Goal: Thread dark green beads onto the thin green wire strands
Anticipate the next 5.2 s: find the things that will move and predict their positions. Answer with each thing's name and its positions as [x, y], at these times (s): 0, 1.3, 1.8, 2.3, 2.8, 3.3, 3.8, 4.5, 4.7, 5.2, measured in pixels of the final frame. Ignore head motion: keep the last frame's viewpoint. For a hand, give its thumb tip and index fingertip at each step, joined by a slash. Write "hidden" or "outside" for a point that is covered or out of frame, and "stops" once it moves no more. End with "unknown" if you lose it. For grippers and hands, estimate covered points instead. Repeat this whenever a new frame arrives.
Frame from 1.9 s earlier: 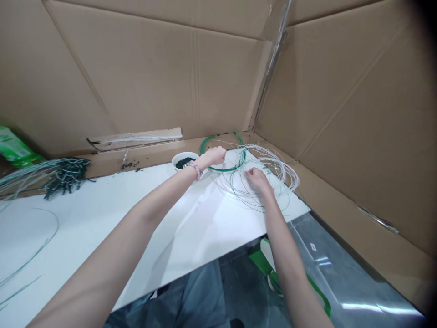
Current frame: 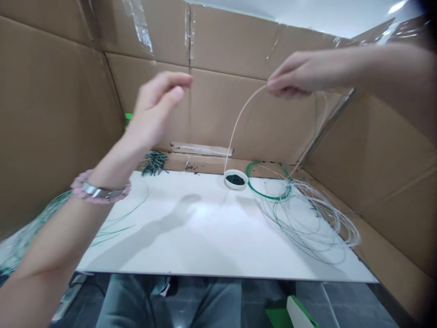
thin pale green wire strand: [265, 87] [211, 109] [193, 136] [180, 196] [183, 216] [178, 195] [178, 195] [163, 183] stops
left hand: [184, 91]/[196, 82] [164, 152]/[147, 172] [111, 156]/[91, 165] [124, 182]/[120, 179] [219, 207]/[218, 216] [195, 208]/[190, 220] [199, 207]/[197, 220] [165, 183]/[161, 191] stops
right hand: [291, 46]/[296, 43] [255, 82]/[271, 87] [258, 119]/[277, 123] [221, 190]/[226, 196] [187, 232]/[193, 230] [206, 196]/[202, 194] [194, 201]/[193, 211] [233, 181]/[235, 178] [231, 181]/[234, 178] [231, 173]/[233, 171]

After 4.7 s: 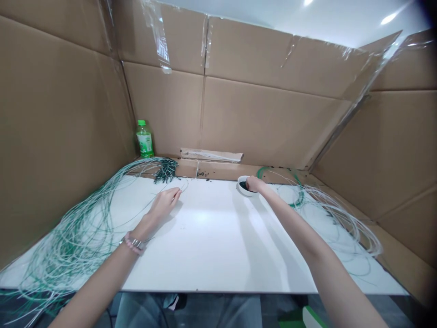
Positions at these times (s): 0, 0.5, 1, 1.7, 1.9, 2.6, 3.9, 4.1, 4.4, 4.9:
pinch of dark green beads: hidden [248, 179] [217, 204] [218, 204] [219, 204] hidden [218, 207] stops
pinch of dark green beads: hidden hidden hidden hidden hidden hidden hidden [246, 184] [237, 186] [225, 201]
right hand: [244, 189]/[246, 185] [244, 180]/[246, 178] [215, 203]/[215, 200] [217, 200]/[217, 198] [217, 200]/[217, 198] unknown

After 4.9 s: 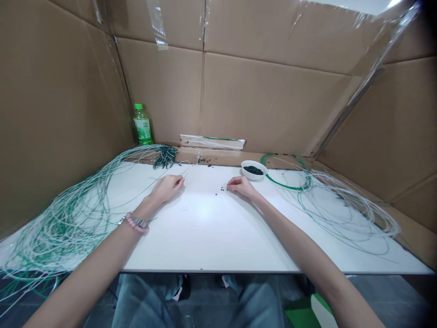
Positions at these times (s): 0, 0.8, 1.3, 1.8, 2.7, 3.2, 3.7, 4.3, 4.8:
pinch of dark green beads: hidden hidden hidden hidden hidden hidden [239, 173] [230, 186] [229, 185]
right hand: [225, 185]/[225, 184] [226, 185]/[226, 184] [226, 186]/[226, 184] [230, 182]/[230, 180] [247, 171]/[249, 169] [248, 170]/[250, 168] [237, 173]/[238, 171] [229, 181]/[228, 180] [229, 182]/[229, 182]

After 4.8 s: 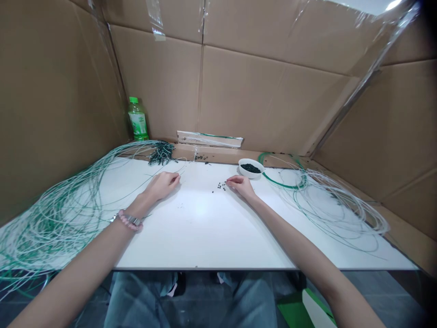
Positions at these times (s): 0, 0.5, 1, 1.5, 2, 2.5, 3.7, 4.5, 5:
pinch of dark green beads: hidden hidden hidden hidden [235, 173] [227, 182] stops
right hand: [226, 180]/[226, 179] [233, 173]/[234, 171] [243, 168]/[244, 166] [244, 167]/[246, 165] [231, 171]/[232, 169] [226, 177]/[224, 176] [226, 179]/[226, 178] [244, 169]/[247, 166] [247, 170]/[250, 167]

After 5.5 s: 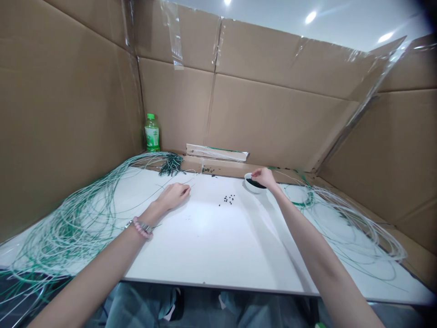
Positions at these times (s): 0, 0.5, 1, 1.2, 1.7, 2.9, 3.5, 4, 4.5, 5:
thin pale green wire strand: [188, 186] [188, 188] [189, 185] [191, 183] [197, 186] [208, 206] [210, 204] [204, 213] [202, 219] [202, 220]
single dark green bead: hidden hidden hidden hidden [219, 195] hidden hidden hidden [214, 202] [211, 206]
left hand: [189, 189]/[185, 198] [189, 190]/[185, 199] [192, 190]/[186, 197] [195, 190]/[187, 195] [206, 187]/[205, 193] [222, 214]/[218, 216] [215, 200]/[208, 214] [212, 196]/[207, 200] [214, 201]/[213, 201] [213, 200]/[212, 203]
right hand: [248, 179]/[250, 176] [240, 185]/[240, 184] [249, 181]/[251, 179] [250, 178]/[252, 177] [220, 192]/[220, 194] [212, 199]/[207, 206] [223, 196]/[221, 201] [224, 196]/[221, 200] [215, 202]/[212, 208] [213, 206]/[207, 211]

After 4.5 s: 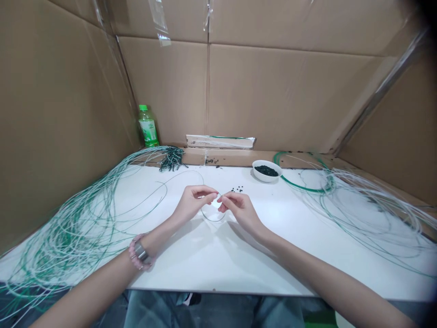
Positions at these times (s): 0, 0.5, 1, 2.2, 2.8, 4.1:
thin pale green wire strand: [208, 218] [207, 219] [209, 219] [226, 173] [222, 170] [230, 170]
single dark green bead: [219, 197] [216, 201] [218, 197] [225, 91] [226, 89] [230, 85]
left hand: [219, 196]/[218, 196] [218, 195]/[217, 198] [219, 197]/[217, 199] [227, 86]/[229, 91] [227, 86]/[227, 93] [233, 79]/[225, 73]
right hand: [220, 198]/[217, 204] [219, 202]/[213, 207] [218, 201]/[216, 202] [229, 89]/[228, 97] [232, 90]/[229, 100] [243, 94]/[242, 92]

